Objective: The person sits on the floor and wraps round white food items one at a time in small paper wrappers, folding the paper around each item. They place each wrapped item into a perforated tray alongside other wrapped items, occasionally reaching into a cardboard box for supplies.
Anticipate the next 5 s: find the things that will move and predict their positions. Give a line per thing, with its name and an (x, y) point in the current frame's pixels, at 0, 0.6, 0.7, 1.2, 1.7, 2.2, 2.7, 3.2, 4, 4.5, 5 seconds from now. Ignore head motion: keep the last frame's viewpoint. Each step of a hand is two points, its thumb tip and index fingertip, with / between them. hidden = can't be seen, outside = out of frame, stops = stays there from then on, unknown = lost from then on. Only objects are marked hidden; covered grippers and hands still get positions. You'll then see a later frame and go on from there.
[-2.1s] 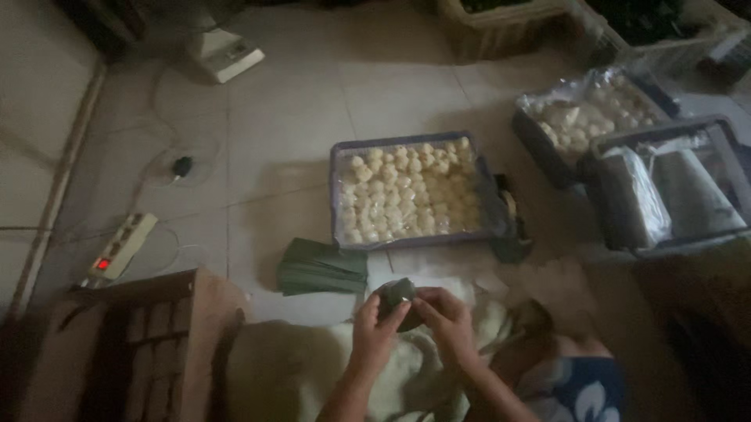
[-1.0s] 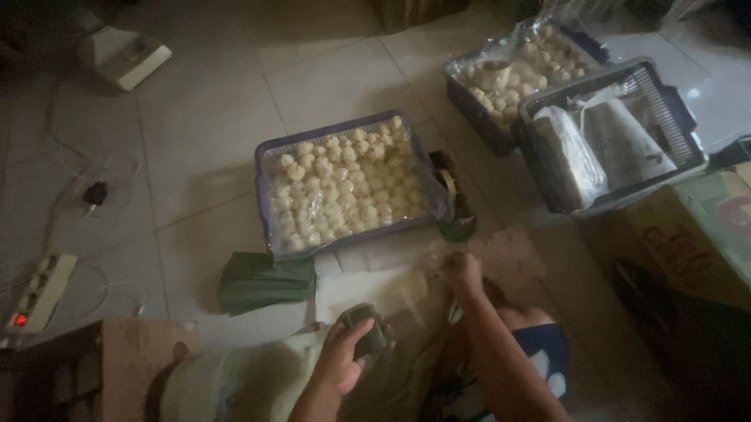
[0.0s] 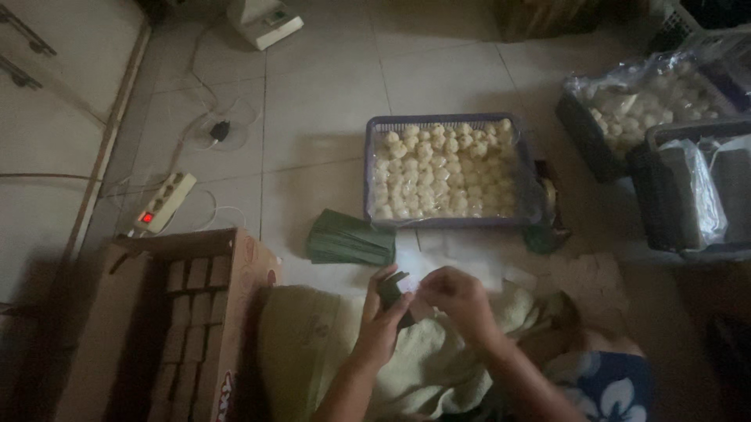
green leaf-wrapped packet: (397, 298) (419, 286) (422, 279) (455, 303) (477, 285) (480, 278) (499, 286) (455, 307) (190, 286) (200, 291) hidden
small white paper label: (408, 285) (421, 274) (427, 271) hidden hidden hidden hidden hidden hidden hidden hidden
left hand: (407, 296)/(395, 269) (422, 284)/(416, 263) (427, 282)/(421, 261) (442, 281)/(444, 282) (459, 264)/(461, 266) (475, 289)/(466, 279) (490, 300)/(485, 292) (441, 312)/(449, 301) (206, 275)/(195, 279) (234, 286)/(221, 286) (217, 222)/(203, 217)
right hand: (426, 293)/(426, 284) (428, 312)/(434, 275) (440, 303)/(440, 267) (507, 264)/(513, 250) (573, 214)/(564, 212) (568, 243)/(571, 246) (495, 291)/(511, 272) (470, 298)/(454, 290) (360, 269)/(364, 237) (363, 278)/(370, 254) (443, 287)/(442, 282)

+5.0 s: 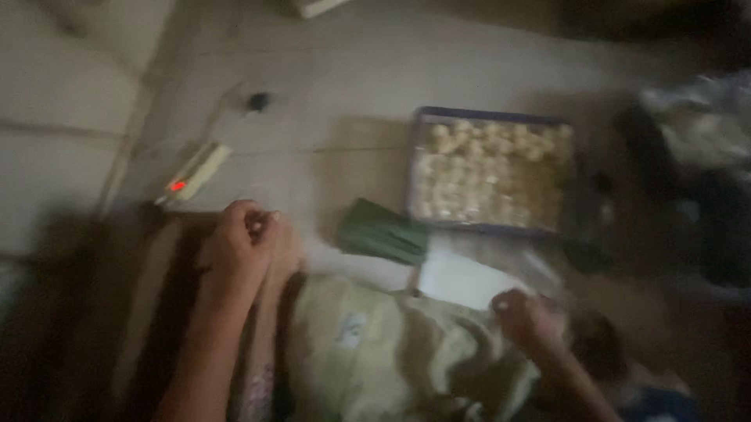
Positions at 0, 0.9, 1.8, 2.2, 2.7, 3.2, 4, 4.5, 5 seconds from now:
translucent wrapping sheet: (467, 281) (490, 278) (453, 131) (444, 128) (517, 221) (509, 274) (468, 259) (461, 266) (471, 271)
round white food ball: hidden (464, 129) (456, 130) (453, 130) (492, 228) (510, 275) (471, 277) (466, 273) (476, 274)
left hand: (275, 218)/(261, 212) (492, 260)/(489, 250) (463, 142)/(467, 132) (462, 149)/(456, 142) (490, 224)/(488, 220) (490, 273)/(501, 261) (482, 286)/(468, 254) (484, 284)/(483, 271) (429, 241)/(431, 237)
right hand: (498, 309)/(495, 302) (521, 292)/(505, 273) (501, 254)/(487, 250) (499, 259)/(482, 256) (511, 259)/(523, 238) (517, 299)/(520, 271) (494, 307)/(508, 269) (493, 297)/(504, 272) (498, 280)/(485, 271)

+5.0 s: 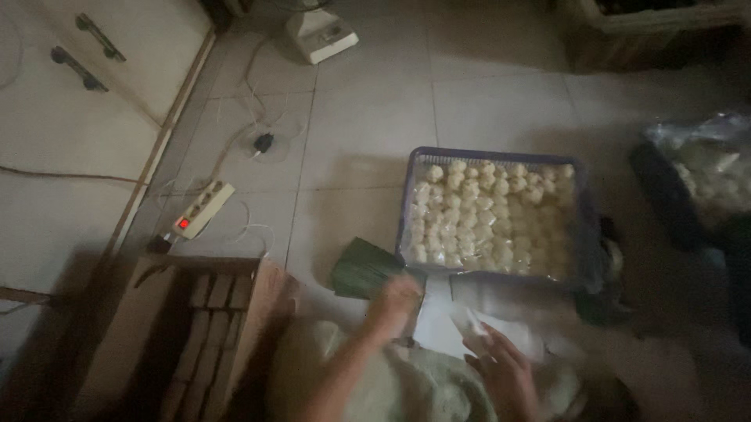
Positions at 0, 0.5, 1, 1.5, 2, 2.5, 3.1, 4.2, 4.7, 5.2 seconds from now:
translucent wrapping sheet: (467, 325) (474, 355) (467, 364) (482, 362) (498, 359) (460, 382) hidden hidden hidden hidden
round white food ball: (472, 329) (478, 358) (485, 359) (493, 360) (502, 362) (463, 383) hidden hidden hidden hidden
green banana leaf piece: (361, 268) (386, 274) (376, 279) (379, 283) (379, 319) (437, 384) (486, 361) (484, 363) (533, 322) (529, 323)
left hand: (418, 292)/(422, 287) (354, 231)/(348, 235) (350, 256)/(342, 246) (356, 267)/(347, 268) (381, 300)/(380, 303) (436, 340)/(485, 347) (493, 390)/(479, 341) (481, 346)/(470, 338) (499, 294)/(473, 273) (459, 287)/(455, 285)
right hand: (494, 340)/(482, 327) (489, 350)/(469, 338) (503, 374)/(472, 348) (491, 401)/(470, 369) (526, 376)/(521, 359) (486, 392)/(486, 369) (502, 392)/(507, 368) (491, 364)/(502, 352) (536, 314)/(550, 303) (533, 318)/(544, 302)

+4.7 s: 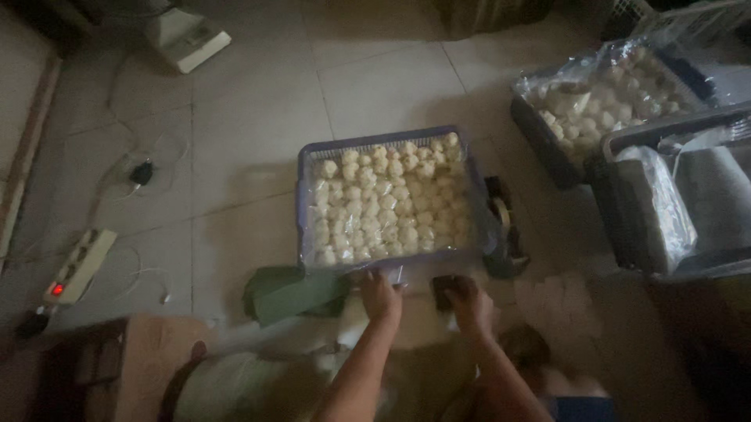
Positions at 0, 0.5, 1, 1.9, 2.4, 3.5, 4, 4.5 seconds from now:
green banana leaf piece: (446, 292) (443, 294) (371, 344) (351, 360) (374, 352) (335, 370) (337, 374) (393, 370)
left hand: (407, 274)/(380, 260) (365, 279)/(361, 278) (349, 354)/(351, 344) (356, 357)/(350, 339) (377, 348)/(377, 324) (348, 371)/(339, 340) (348, 374)/(337, 337) (382, 349)/(388, 344)
right hand: (445, 285)/(457, 269) (443, 288)/(451, 270) (384, 347)/(385, 335) (421, 335)/(415, 327) (463, 312)/(473, 293) (367, 360)/(366, 350) (345, 410)/(359, 366) (412, 361)/(412, 336)

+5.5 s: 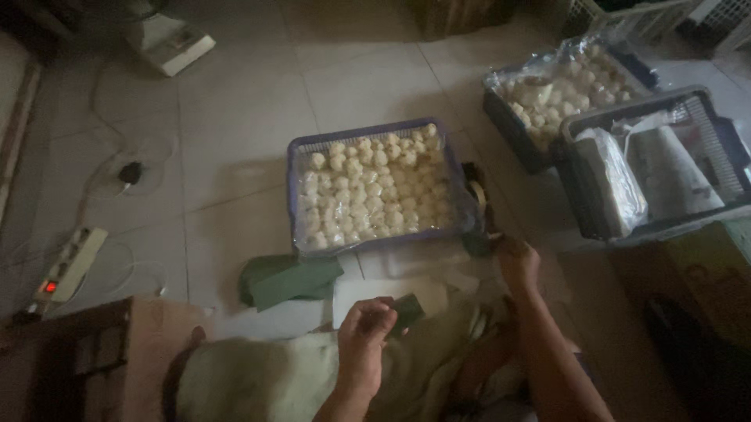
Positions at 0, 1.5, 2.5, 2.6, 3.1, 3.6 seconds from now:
green banana leaf piece: (402, 313) (102, 334) hidden hidden hidden hidden
left hand: (390, 314)/(386, 310) (112, 338)/(87, 340) (203, 290)/(199, 290) (296, 284)/(294, 281) (341, 298)/(323, 285) (330, 295)/(327, 295)
right hand: (500, 236)/(499, 233) (300, 331)/(307, 274) (423, 278)/(425, 266) (417, 291)/(416, 280) (400, 303)/(395, 293) (400, 309)/(399, 300)

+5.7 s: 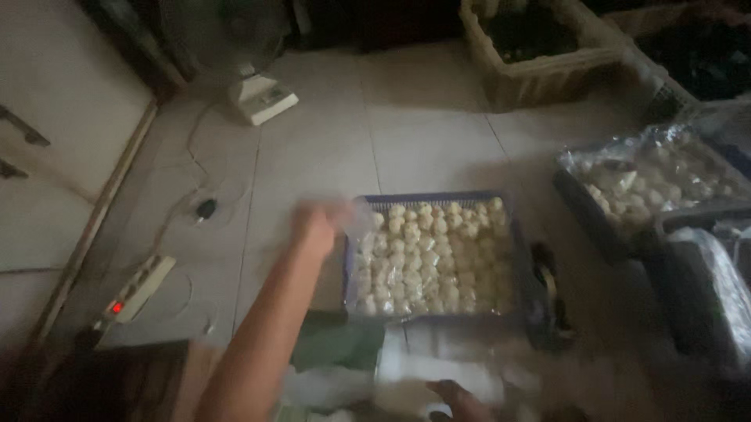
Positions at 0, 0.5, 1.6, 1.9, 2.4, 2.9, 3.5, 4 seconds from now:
translucent wrapping sheet: (354, 220) (383, 203) (399, 394) (407, 390) (374, 392) outside (380, 415) (381, 400)
round white food ball: (365, 222) (380, 217) (422, 363) (409, 261) (445, 299) outside hidden hidden
left hand: (349, 206)/(345, 200) (388, 210)/(388, 190) (386, 383)/(390, 379) (395, 384)/(399, 382) (358, 376)/(359, 373) (357, 413)/(390, 372) (378, 414)/(372, 391) (372, 386)/(372, 362)
right hand: (430, 402)/(427, 365) (415, 394)/(412, 363) (421, 365)/(426, 345) (403, 267)/(406, 254) (440, 300)/(437, 287) outside (400, 417)/(401, 400) (399, 270)/(400, 268)

